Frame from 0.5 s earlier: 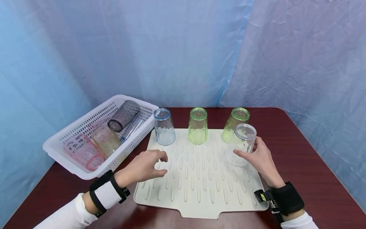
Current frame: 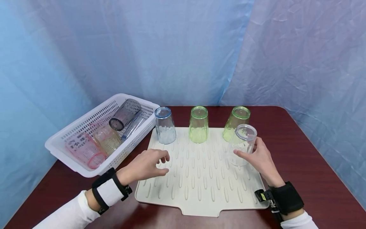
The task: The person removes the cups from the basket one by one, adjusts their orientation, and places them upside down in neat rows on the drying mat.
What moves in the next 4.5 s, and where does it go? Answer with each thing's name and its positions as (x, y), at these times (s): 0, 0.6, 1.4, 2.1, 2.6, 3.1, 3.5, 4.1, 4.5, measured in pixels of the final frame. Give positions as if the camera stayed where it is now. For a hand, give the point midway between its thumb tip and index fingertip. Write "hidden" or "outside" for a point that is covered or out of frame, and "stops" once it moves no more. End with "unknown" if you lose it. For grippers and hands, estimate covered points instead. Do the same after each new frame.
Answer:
smoky gray cup: (125, 115) (125, 115) (125, 115) (126, 114) (122, 112) (117, 105) (133, 114) (176, 150) (186, 164)
left hand: (168, 166) (143, 139) (116, 117) (122, 121) (113, 110) (108, 103) (126, 111) (167, 144) (185, 160)
right hand: (244, 144) (248, 139) (238, 128) (220, 140) (218, 151) (213, 153) (209, 151) (192, 154) (186, 163)

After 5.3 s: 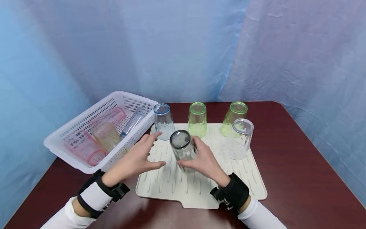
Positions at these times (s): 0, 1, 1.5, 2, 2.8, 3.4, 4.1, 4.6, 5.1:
smoky gray cup: (184, 149) (200, 139) stops
left hand: (165, 147) (157, 153) (151, 149) (133, 136) (106, 127) (107, 125) (112, 138) (118, 144) (117, 145)
right hand: (183, 149) (199, 137) (199, 135) (202, 129) (159, 148) (138, 160) (143, 156) (146, 153) (149, 150)

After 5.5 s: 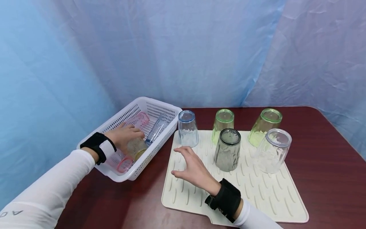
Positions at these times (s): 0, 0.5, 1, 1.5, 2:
yellow translucent cup: (135, 146) (137, 140) (137, 132) (146, 127) (167, 129)
left hand: (140, 149) (137, 141) (134, 134) (144, 128) (162, 128)
right hand: (175, 160) (177, 163) (180, 161) (178, 151) (186, 145)

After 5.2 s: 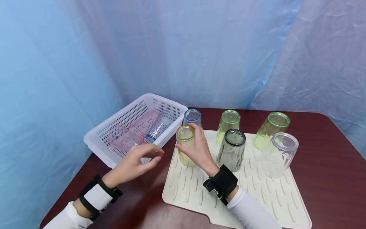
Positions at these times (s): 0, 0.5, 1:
left hand: (164, 156) (149, 136) (145, 126)

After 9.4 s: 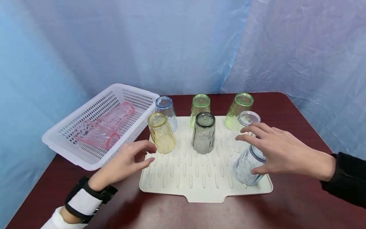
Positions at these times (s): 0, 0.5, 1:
left hand: (156, 155) (119, 138) (106, 128)
right hand: (245, 156) (206, 162) (179, 190)

